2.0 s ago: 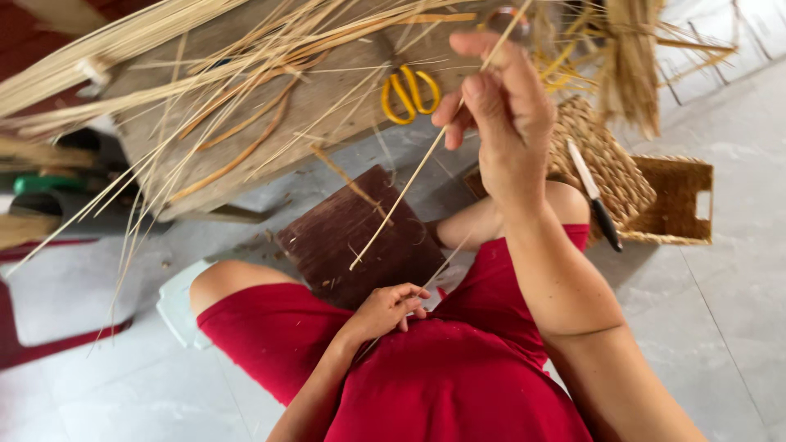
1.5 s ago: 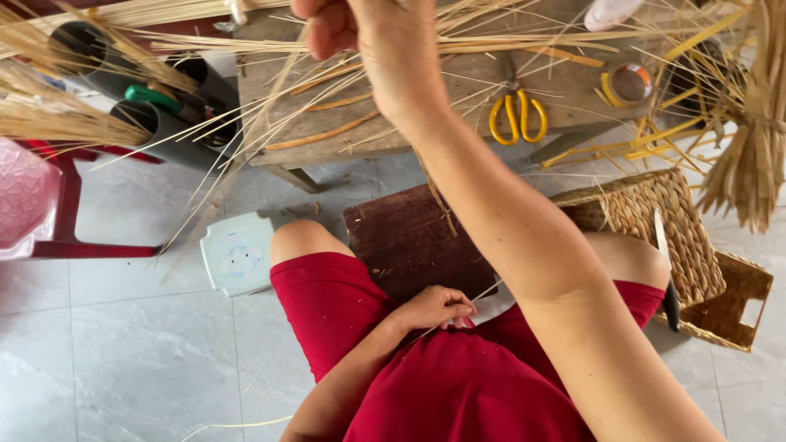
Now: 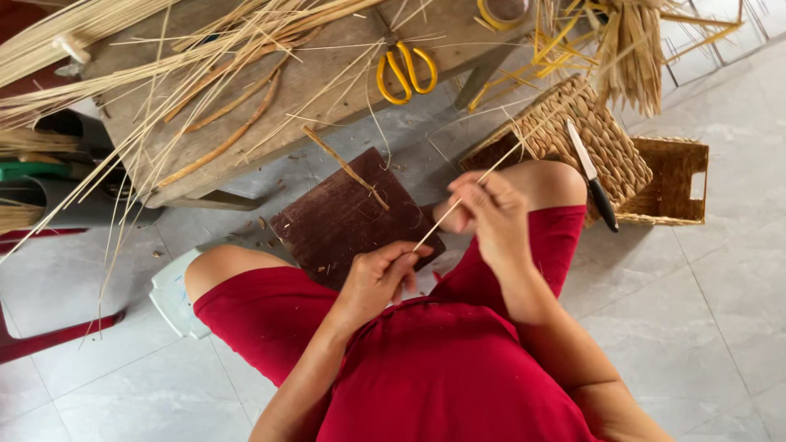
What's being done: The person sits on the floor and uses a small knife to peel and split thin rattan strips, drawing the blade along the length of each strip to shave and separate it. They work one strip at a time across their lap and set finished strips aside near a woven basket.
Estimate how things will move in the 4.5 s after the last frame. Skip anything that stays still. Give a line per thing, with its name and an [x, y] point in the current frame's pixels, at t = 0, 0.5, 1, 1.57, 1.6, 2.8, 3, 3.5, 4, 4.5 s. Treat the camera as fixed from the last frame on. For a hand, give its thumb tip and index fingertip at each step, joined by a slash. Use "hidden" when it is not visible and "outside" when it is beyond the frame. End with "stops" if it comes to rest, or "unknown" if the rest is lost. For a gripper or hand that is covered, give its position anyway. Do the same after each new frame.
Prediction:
small black-handled knife: [591, 176] [591, 176] [591, 176] [591, 176] [591, 176] [612, 178] [554, 208] [450, 261] stops
long thin rattan strip: [442, 219] [422, 225] [378, 232] [360, 282] [358, 297] [343, 339] [337, 344] [331, 353] stops
left hand: [412, 256]/[426, 254] [234, 312]/[243, 301] [134, 339]/[129, 315] [411, 198]/[400, 169] [412, 190]/[403, 165] [409, 229]/[410, 202] [418, 232]/[418, 204] [423, 238]/[417, 209] [422, 234]/[414, 209] [418, 235]/[411, 207]
right hand: [467, 188]/[458, 186] [716, 132]/[708, 120] [659, 142]/[653, 142] [369, 270]/[366, 272] [369, 271]/[367, 273] [603, 170]/[625, 144] [564, 214]/[536, 180] [464, 255]/[436, 206] [464, 254]/[434, 210] [463, 256]/[431, 214]

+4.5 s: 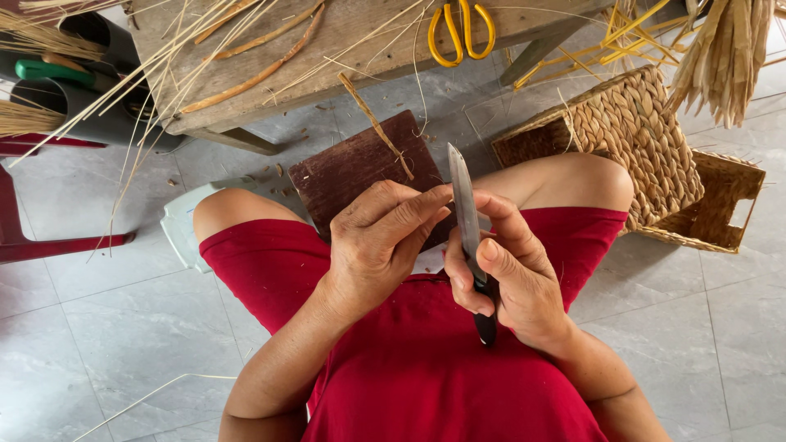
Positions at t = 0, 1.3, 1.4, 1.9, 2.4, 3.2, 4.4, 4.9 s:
small black-handled knife: [472, 246] [466, 246] [466, 245] [466, 247] [463, 240] [463, 225] [447, 251] [428, 251]
long thin rattan strip: [335, 319] [327, 322] [325, 323] [324, 325] [331, 323] [320, 320] [302, 323] [317, 283]
left hand: [447, 214]/[447, 183] [442, 211]/[443, 183] [443, 212]/[443, 184] [442, 211]/[444, 185] [424, 207]/[437, 178] [428, 210]/[439, 180] [436, 188]/[425, 166] [472, 86]/[452, 84]
right hand: [493, 245]/[466, 194] [489, 245]/[456, 197] [488, 244]/[459, 196] [489, 245]/[457, 197] [479, 245]/[458, 191] [483, 224]/[460, 190] [443, 210]/[421, 188] [412, 213]/[395, 199]

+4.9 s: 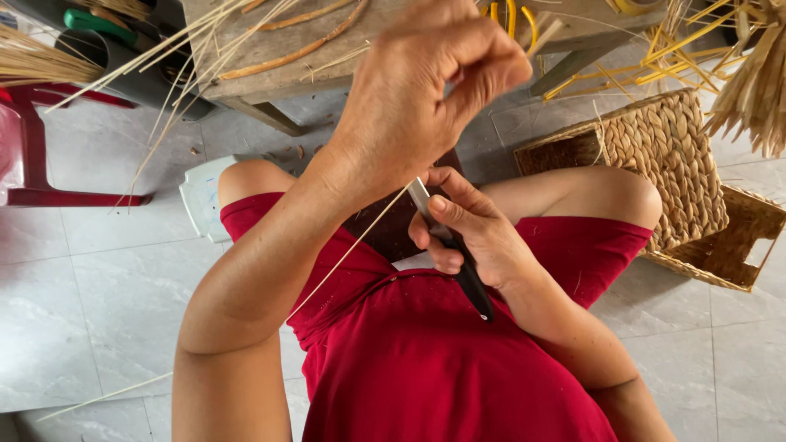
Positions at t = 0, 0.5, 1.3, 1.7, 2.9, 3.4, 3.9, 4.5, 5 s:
small black-handled knife: [447, 243] [446, 244] [461, 213] [466, 208] [494, 249] [447, 231] [462, 209] [443, 199] [443, 194]
long thin rattan strip: [354, 246] [358, 229] [376, 212] [395, 199] [388, 235] [409, 206] stops
thin rattan sliver: hidden hidden hidden hidden [323, 100] [344, 123] [352, 146] [370, 118] [416, 35]
left hand: [531, 70]/[511, 67] [501, 125]/[488, 118] [475, 124]/[464, 130] [457, 87]/[467, 94] [345, 136]/[351, 129] [409, 152]/[409, 147] [413, 171]/[428, 173] [404, 146]/[411, 146] [402, 71]/[387, 83]
right hand: [440, 201]/[423, 186] [431, 201]/[412, 185] [462, 176]/[453, 163] [473, 165]/[460, 157] [495, 225]/[474, 212] [441, 233]/[443, 182] [454, 206]/[456, 170] [434, 202]/[437, 181] [428, 197]/[429, 198]

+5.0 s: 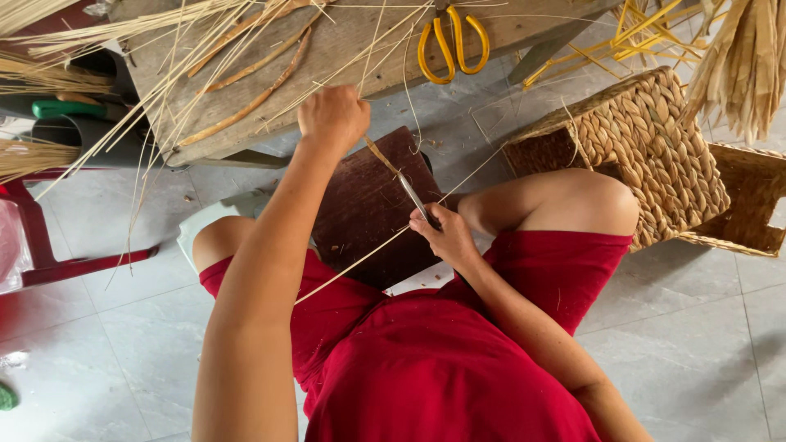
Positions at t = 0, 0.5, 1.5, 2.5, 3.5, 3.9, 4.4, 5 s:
small black-handled knife: [425, 212] [457, 197] hidden [482, 236] [495, 253] [500, 260] [603, 189] [430, 260]
long thin rattan strip: [388, 242] [417, 219] [373, 235] [415, 236] [417, 240] [373, 257] [408, 227] [407, 227]
left hand: [361, 98]/[349, 110] [394, 236]/[402, 229] [302, 281]/[313, 272] [382, 259]/[385, 244] [290, 277]/[301, 270] [376, 258]/[388, 255] [290, 283]/[300, 275] [348, 279]/[363, 271]
right hand: [409, 219]/[411, 217] [438, 198]/[440, 193] unknown

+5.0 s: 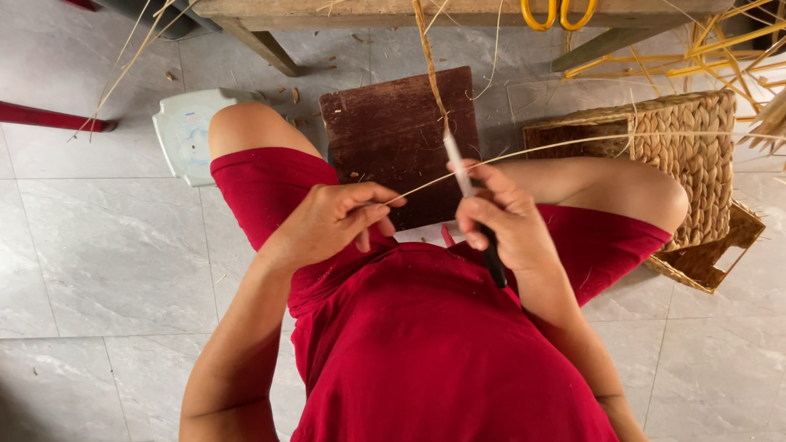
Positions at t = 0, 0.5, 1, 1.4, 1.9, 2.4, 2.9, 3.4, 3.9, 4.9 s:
small black-handled knife: [474, 209] [504, 197] [471, 222] [498, 191] [553, 185] [512, 186] [500, 224] [512, 195] [503, 207] [548, 193]
long thin rattan strip: [494, 160] [503, 148] [528, 139] [536, 142] [540, 140] [543, 143] [547, 144] [550, 147] [551, 144] [563, 146]
left hand: [385, 205]/[399, 202] [346, 182]/[353, 172] [341, 171]/[348, 164] [338, 172]/[344, 167] [329, 168]/[337, 167] [328, 173]/[336, 176] [335, 169]/[342, 172] [327, 170]/[337, 177] [325, 168]/[334, 175] [335, 172]/[341, 169]
right hand: [465, 202]/[455, 167] [505, 178]/[492, 148] [465, 225]/[455, 189] [478, 201]/[503, 123] [538, 183]/[584, 116] [493, 193]/[510, 141] [478, 238]/[495, 179] [488, 197]/[506, 153] [480, 211]/[510, 159] [532, 200]/[579, 132]

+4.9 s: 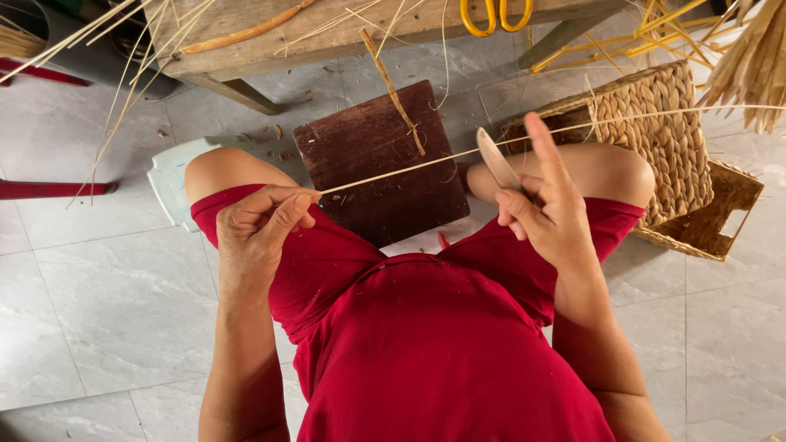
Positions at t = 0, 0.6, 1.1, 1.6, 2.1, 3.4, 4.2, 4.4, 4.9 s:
small black-handled knife: [515, 187] [436, 242] [487, 209] [449, 258] [409, 301] [439, 275] [414, 287] [477, 268] [442, 279]
long thin rattan strip: [516, 140] [527, 128] [526, 153] [480, 205] [459, 205] [491, 212] [468, 215] [504, 221] [442, 246]
left hand: [306, 198]/[313, 195] [308, 195]/[312, 190] [276, 226]/[283, 223] [361, 269]/[364, 253] [338, 291]/[356, 295] [308, 304]/[320, 297] [372, 292]/[380, 271] [326, 282]/[334, 268] [314, 301]/[324, 277]
right hand: [501, 196]/[532, 124] [430, 255]/[418, 194] [481, 194]/[473, 154] [437, 256]/[429, 206] [401, 315]/[382, 278] [431, 268]/[428, 239] [403, 281]/[399, 261] [469, 254]/[465, 234] [432, 277]/[429, 253]

